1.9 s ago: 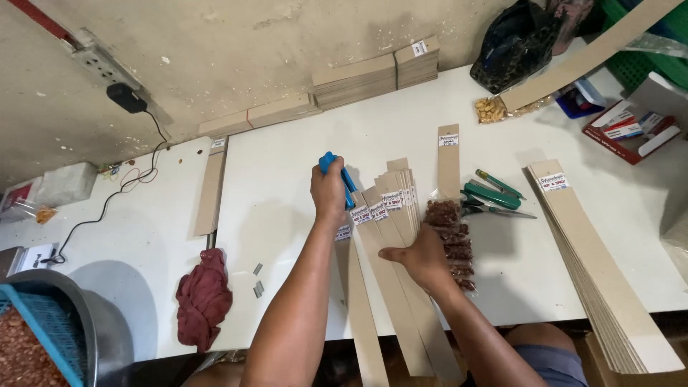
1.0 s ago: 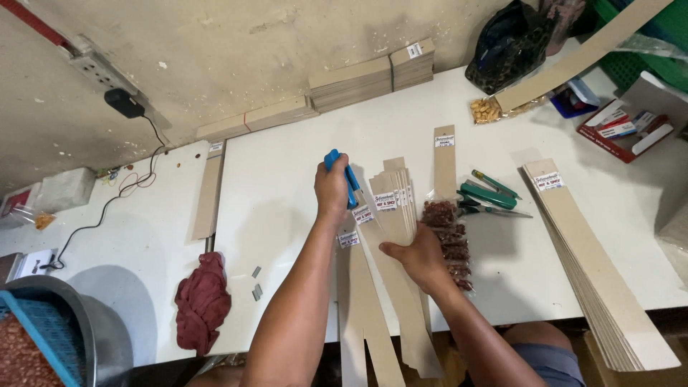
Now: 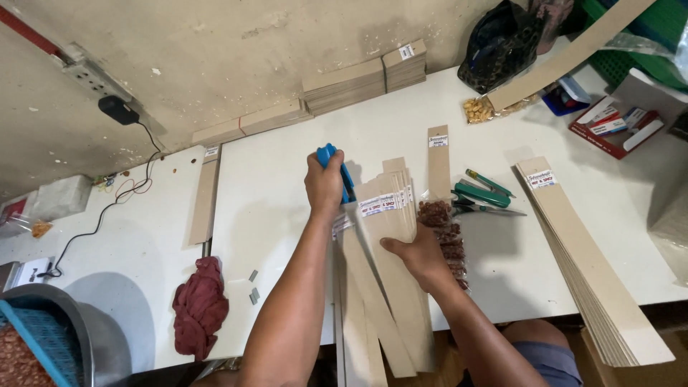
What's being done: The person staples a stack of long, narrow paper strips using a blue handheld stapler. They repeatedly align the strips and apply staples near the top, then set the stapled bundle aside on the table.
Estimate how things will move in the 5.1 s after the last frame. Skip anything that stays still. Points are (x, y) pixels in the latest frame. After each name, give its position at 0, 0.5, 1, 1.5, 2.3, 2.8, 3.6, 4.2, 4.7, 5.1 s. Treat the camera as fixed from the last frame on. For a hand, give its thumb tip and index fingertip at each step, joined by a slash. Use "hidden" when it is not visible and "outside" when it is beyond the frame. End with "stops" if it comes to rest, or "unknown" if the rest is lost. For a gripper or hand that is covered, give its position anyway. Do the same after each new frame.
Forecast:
blue handheld stapler: (339, 170) (342, 173) (346, 171) (340, 167) (349, 170) stops
left hand: (340, 150)/(327, 155) (346, 155)/(341, 162) (349, 152)/(340, 157) (342, 147)/(329, 150) (352, 150)/(345, 156) (352, 152)/(340, 157) (353, 145)/(342, 149) (354, 142)/(339, 146) (359, 145)/(348, 150) (353, 150)/(346, 156)
right hand: (373, 235)/(391, 222) (370, 239)/(387, 224) (372, 235)/(394, 222) (376, 232)/(395, 222) (379, 236)/(393, 227) (389, 227)/(395, 225) stops

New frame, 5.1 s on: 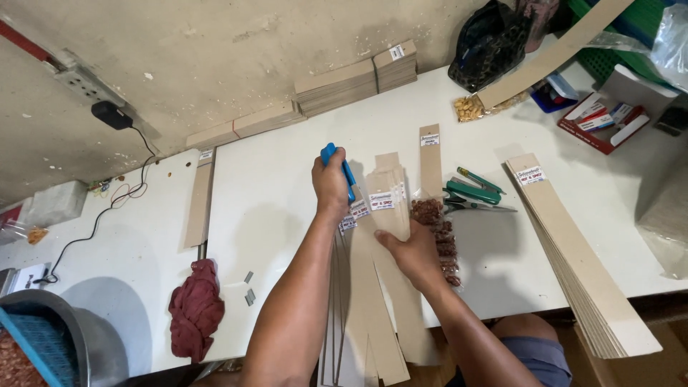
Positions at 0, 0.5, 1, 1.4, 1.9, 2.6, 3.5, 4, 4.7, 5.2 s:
left hand: (343, 151)/(338, 157) (345, 150)/(338, 156) (345, 142)/(334, 147) (343, 145)/(336, 152) (348, 145)/(340, 151) (351, 142)/(342, 147) (348, 145)/(338, 150) (351, 145)/(345, 152) (353, 143)/(344, 150) (354, 137)/(340, 142)

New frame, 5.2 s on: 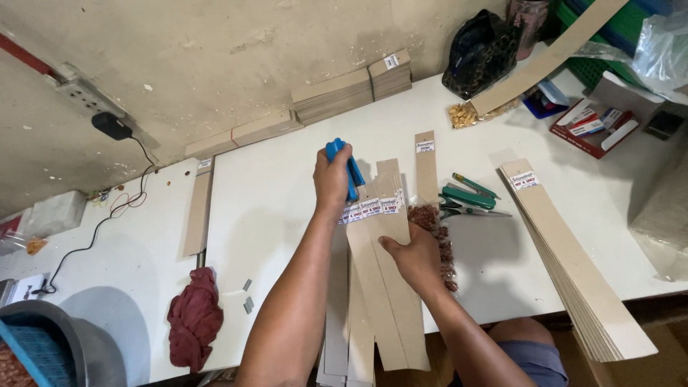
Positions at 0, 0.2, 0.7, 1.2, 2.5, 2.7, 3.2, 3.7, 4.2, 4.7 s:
right hand: (381, 237)/(393, 227) (380, 238)/(395, 229) (384, 235)/(390, 228) (381, 236)/(390, 229) (375, 237)/(389, 229) (377, 235)/(389, 229) (377, 235)/(382, 231) (377, 236)/(384, 233) (374, 238)/(378, 236) (369, 245)/(377, 238)

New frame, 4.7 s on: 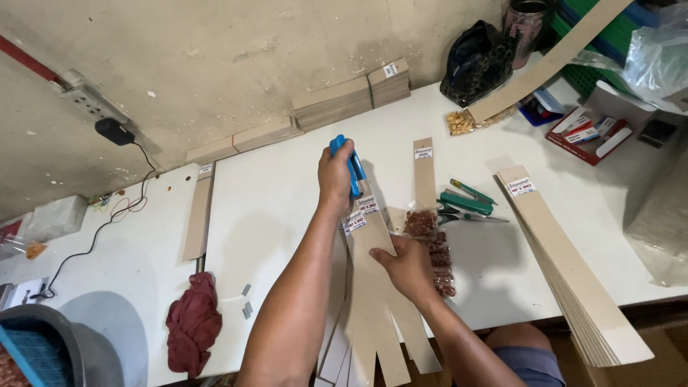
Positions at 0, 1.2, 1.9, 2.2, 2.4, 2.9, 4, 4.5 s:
blue handheld stapler: (349, 164) (323, 299) (309, 301) (319, 210) (323, 183) (326, 177) (330, 170) (332, 171)
bunch of labeled brown paper strips: (376, 275) (324, 329) stops
bunch of labeled brown paper strips: (566, 259) (551, 258) (423, 261) (380, 275) stops
left hand: (350, 142)/(347, 149) (336, 296)/(322, 298) (316, 278)/(307, 287) (316, 189)/(305, 193) (322, 160)/(318, 169) (323, 156)/(319, 165) (328, 147)/(316, 152) (333, 148)/(327, 155)
right hand: (368, 250)/(376, 243) (524, 251)/(566, 241) (429, 256)/(418, 259) (376, 256)/(375, 249) (367, 258)/(378, 246) (360, 257)/(372, 246) (367, 250)/(382, 239) (364, 255)/(382, 245)

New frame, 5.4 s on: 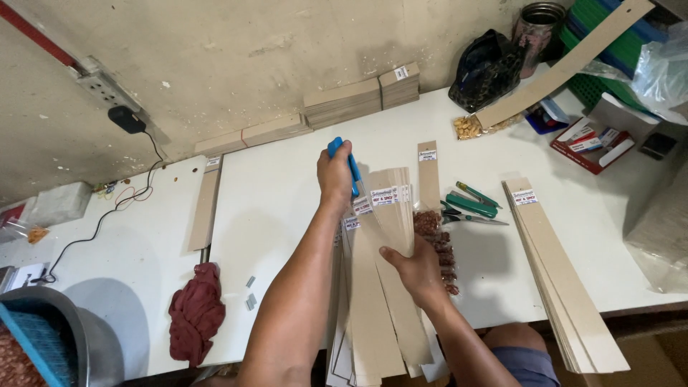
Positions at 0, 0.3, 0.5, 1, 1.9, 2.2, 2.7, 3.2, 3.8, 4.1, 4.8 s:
left hand: (351, 143)/(345, 152) (350, 137)/(342, 145) (349, 139)/(343, 148) (355, 145)/(345, 153) (354, 140)/(338, 145) (352, 138)/(344, 145) (349, 134)/(337, 140) (353, 140)/(338, 146) (352, 141)/(343, 148) stops

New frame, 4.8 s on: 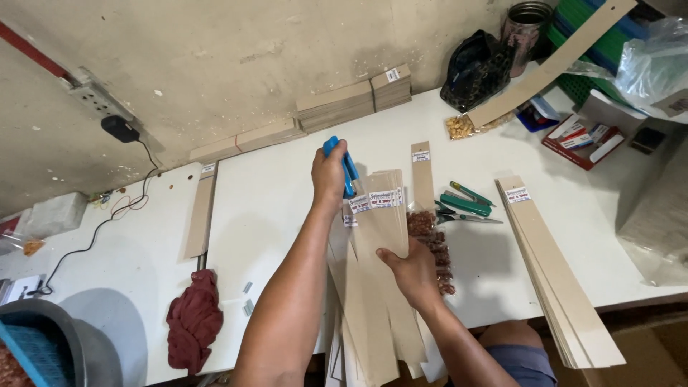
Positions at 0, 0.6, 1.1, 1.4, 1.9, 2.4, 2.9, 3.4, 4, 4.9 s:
blue handheld stapler: (343, 164) (342, 165) (343, 163) (344, 164) (348, 163) (344, 164) (343, 160) (345, 157) (348, 157) (306, 158)
bunch of labeled brown paper strips: (384, 267) (384, 267) (384, 268) (383, 268) (383, 267) (381, 269) (382, 268) (383, 268) (381, 270) (382, 287)
left hand: (344, 143)/(339, 150) (343, 142)/(338, 150) (346, 141)/(339, 147) (346, 141)/(343, 150) (348, 139)/(343, 148) (349, 142)/(340, 149) (345, 137)/(340, 146) (344, 132)/(339, 141) (350, 133)/(335, 138) (310, 135)/(284, 132)
right hand: (376, 246)/(388, 239) (377, 247)/(389, 240) (379, 248)/(389, 241) (375, 250)/(387, 243) (383, 245)/(393, 240) (393, 245)/(391, 243) (381, 246)/(387, 243) (381, 244)/(389, 241) (393, 242)/(394, 244) (529, 234)/(579, 231)

